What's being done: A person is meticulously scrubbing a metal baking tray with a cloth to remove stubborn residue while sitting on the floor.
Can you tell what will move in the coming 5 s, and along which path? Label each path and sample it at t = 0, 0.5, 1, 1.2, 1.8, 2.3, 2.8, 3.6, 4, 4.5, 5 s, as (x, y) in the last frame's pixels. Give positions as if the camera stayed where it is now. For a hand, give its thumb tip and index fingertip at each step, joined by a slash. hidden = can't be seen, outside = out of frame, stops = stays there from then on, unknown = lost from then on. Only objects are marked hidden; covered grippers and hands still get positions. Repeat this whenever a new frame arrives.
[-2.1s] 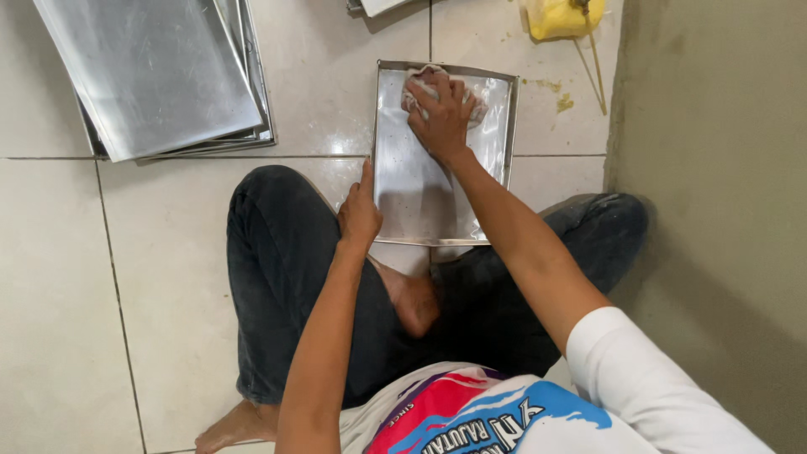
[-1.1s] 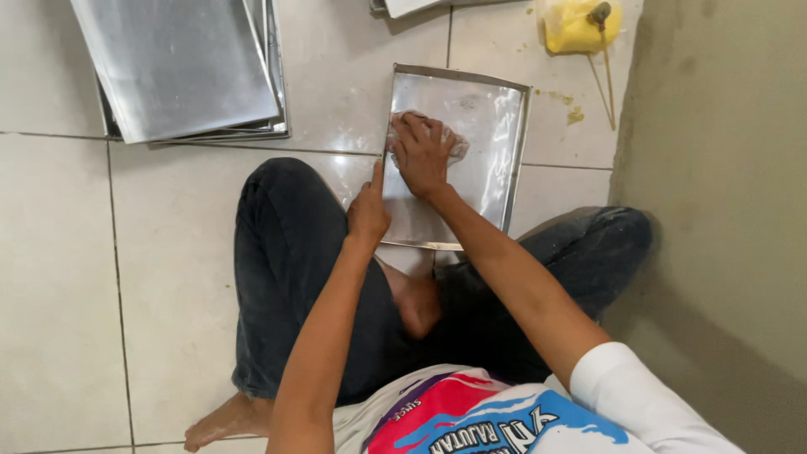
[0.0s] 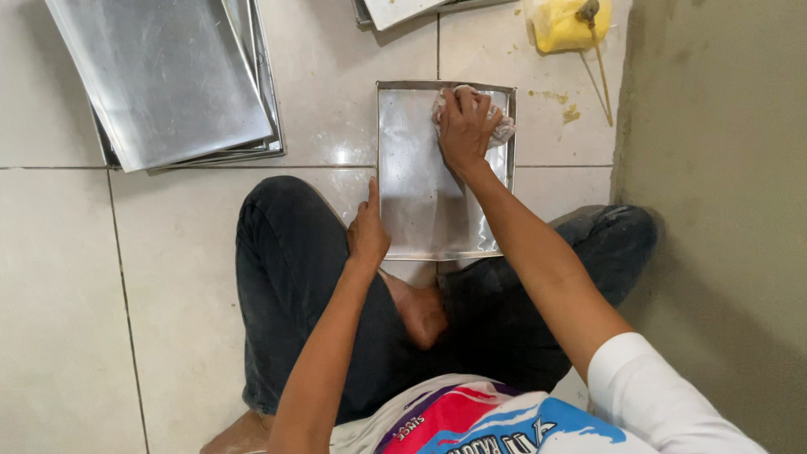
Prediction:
crumpled white cloth: (473, 116) (415, 104) (422, 163) (421, 118) (425, 123) (423, 109) (422, 219) (443, 121) (446, 120) (431, 212) (421, 108)
right hand: (443, 108)/(446, 94) (386, 103)/(378, 89) (388, 166)/(386, 156) (390, 112)/(388, 102) (395, 121)/(394, 110) (392, 103)/(394, 94) (393, 228)/(384, 213) (412, 117)/(410, 103) (411, 142)/(413, 116) (402, 231)/(398, 221) (389, 114)/(387, 98)

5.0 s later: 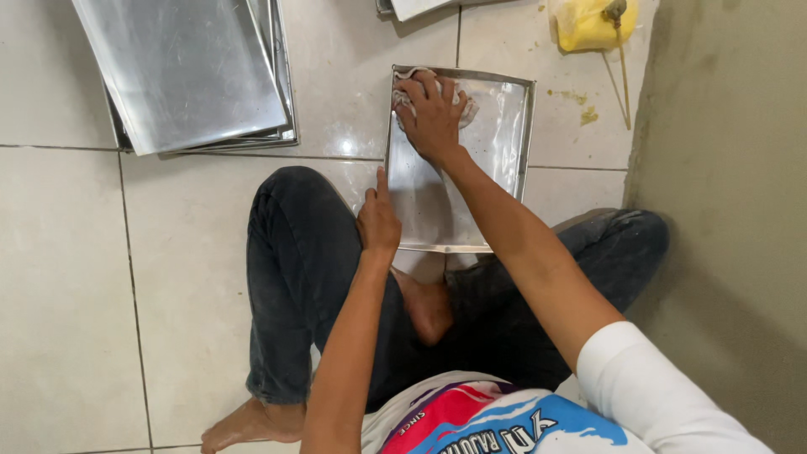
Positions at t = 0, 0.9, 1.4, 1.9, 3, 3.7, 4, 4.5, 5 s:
rectangular metal baking tray: (456, 160) (449, 134) (456, 139) (462, 150) (463, 160) (462, 165) (460, 166) (461, 169) (453, 156)
crumpled white cloth: (434, 100) (421, 146) (425, 148) (435, 136) (494, 112) (468, 143) (461, 166) (526, 165) (437, 184)
left hand: (383, 213)/(379, 168) (380, 212)/(373, 172) (378, 214)/(376, 173) (373, 209)/(379, 170) (384, 206)/(381, 210) (374, 203)/(371, 206) (372, 197)/(370, 200) (368, 190)/(365, 194) (383, 206)/(379, 201)
right hand: (401, 104)/(400, 88) (390, 154)/(392, 147) (393, 160)/(394, 149) (406, 143)/(407, 135) (471, 100)/(476, 77) (446, 143)/(443, 124) (439, 165)/(441, 146) (504, 157)/(509, 138) (413, 185)/(417, 164)

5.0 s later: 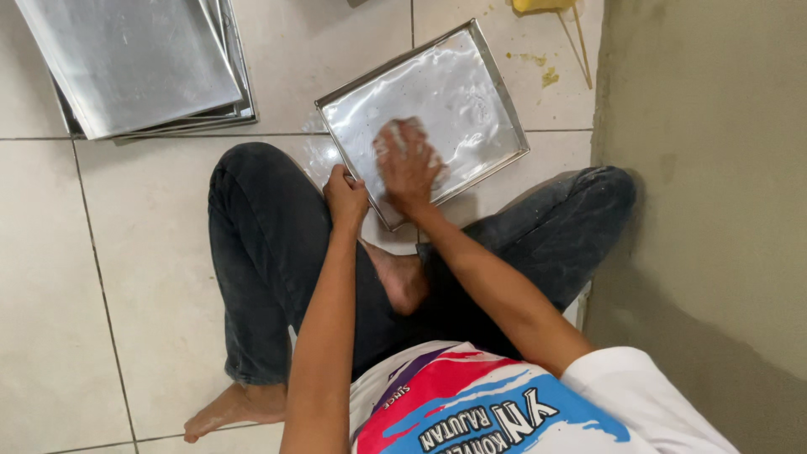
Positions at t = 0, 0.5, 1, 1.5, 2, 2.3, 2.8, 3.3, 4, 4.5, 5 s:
rectangular metal baking tray: (424, 125) (430, 126) (421, 130) (430, 138) (436, 149) (438, 149) (439, 152) (443, 152) (436, 118) (440, 117) (423, 147)
crumpled white cloth: (409, 151) (490, 108) (417, 163) (399, 177) (392, 155) (386, 133) (404, 200) (414, 195) (403, 167) (416, 82) (402, 102)
left hand: (358, 181)/(353, 176) (352, 182)/(354, 178) (343, 178)/(344, 173) (346, 173)/(352, 166) (356, 181)/(351, 155) (359, 178)/(353, 154) (356, 174)/(350, 151) (362, 175)/(354, 152) (396, 208)/(376, 198) (414, 196)/(411, 195) (358, 173)/(346, 139)
right hand: (385, 155)/(386, 132) (470, 102)/(477, 78) (392, 163)/(392, 144) (374, 194)/(366, 173) (366, 163)/(355, 153) (361, 143)/(351, 133) (387, 236)/(388, 233) (402, 231)/(399, 233) (380, 188)/(370, 182) (382, 91)/(377, 82) (366, 108)/(366, 100)

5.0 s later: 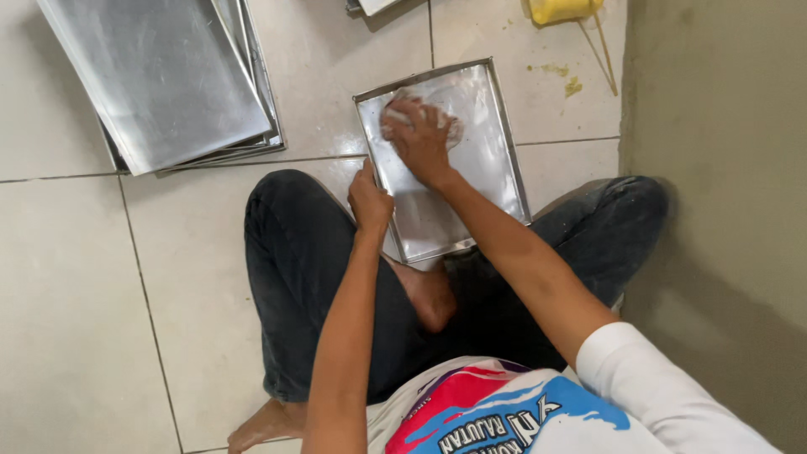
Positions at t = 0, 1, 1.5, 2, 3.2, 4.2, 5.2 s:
rectangular metal baking tray: (443, 161) (458, 144) (454, 117) (453, 154) (456, 148) (460, 147) (461, 152)
crumpled white cloth: (421, 121) (404, 159) (406, 81) (401, 132) (495, 92) (423, 171) (408, 133)
left hand: (380, 190)/(367, 158) (360, 168)/(351, 144) (368, 184)/(368, 161) (375, 190)/(356, 153) (380, 190)/(359, 155) (385, 188)/(366, 155) (386, 189)/(366, 157)
right hand: (387, 129)/(386, 121) (375, 180)/(370, 173) (373, 90)/(369, 73) (369, 140)/(364, 126) (472, 82)/(474, 75) (397, 170)/(401, 151) (382, 139)/(375, 126)

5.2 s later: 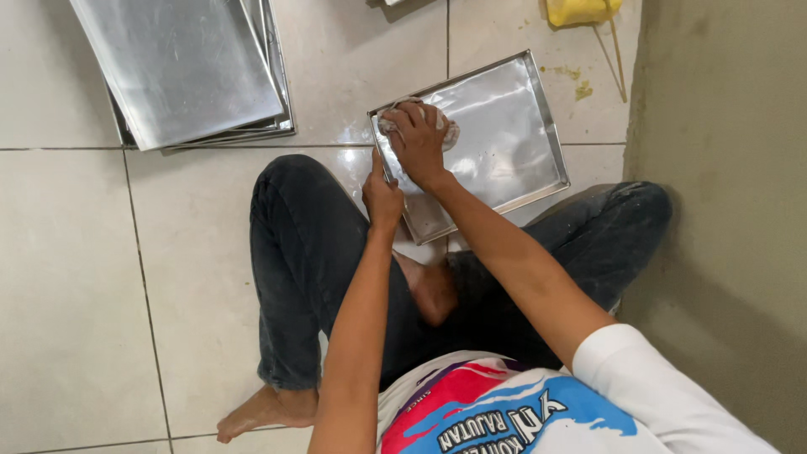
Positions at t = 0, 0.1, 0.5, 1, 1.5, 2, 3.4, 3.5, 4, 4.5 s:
rectangular metal baking tray: (470, 146) (470, 151) (472, 149) (475, 149) (468, 151) (467, 144) (466, 118) (466, 119) (469, 136) (470, 138)
crumpled white cloth: (419, 125) (422, 146) (432, 174) (507, 96) (427, 164) (433, 180) (486, 125) (484, 126) (445, 94) (518, 81)
left hand: (393, 181)/(375, 147) (394, 179)/(377, 145) (391, 184)/(376, 149) (390, 184)/(375, 151) (384, 183)/(375, 150) (387, 174)/(374, 145) (386, 168)/(380, 145) (390, 174)/(388, 148) (395, 192)/(393, 148) (398, 197)/(391, 152)
right hand: (392, 129)/(386, 115) (395, 153)/(390, 141) (408, 181)/(399, 172) (485, 87)/(484, 79) (396, 174)/(395, 149) (406, 181)/(408, 155) (464, 135)/(455, 112) (464, 134)/(455, 112) (420, 98)/(408, 86) (503, 83)/(492, 62)

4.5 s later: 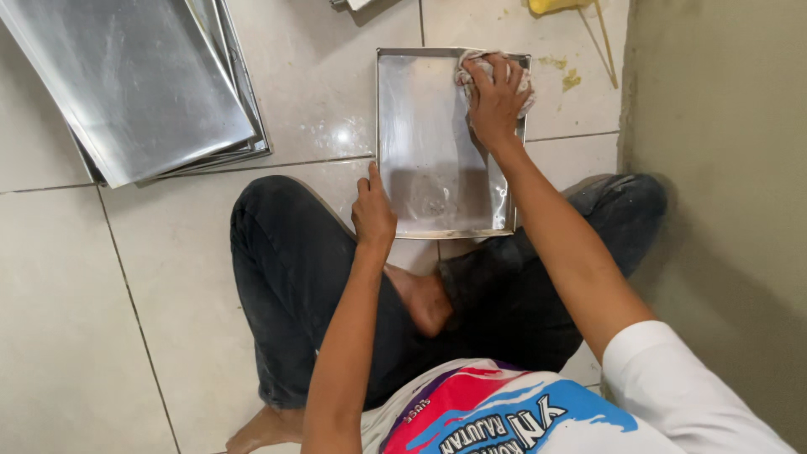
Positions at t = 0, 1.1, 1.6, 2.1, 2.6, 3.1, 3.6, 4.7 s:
crumpled white cloth: (494, 82) (428, 202) (416, 141) (410, 80) (419, 197) (418, 156) (443, 76) (440, 213)
left hand: (381, 208)/(370, 164) (396, 194)/(369, 167) (379, 197)/(373, 166) (379, 189)/(372, 168) (373, 190)/(366, 154) (375, 191)/(368, 157) (376, 189)/(370, 156) (369, 190)/(361, 155)
right hand: (479, 85)/(465, 64) (407, 218)/(400, 214) (393, 153)/(382, 142) (384, 88)/(378, 68) (392, 215)/(386, 200) (398, 174)/(386, 163) (422, 79)/(413, 68) (419, 229)/(413, 220)

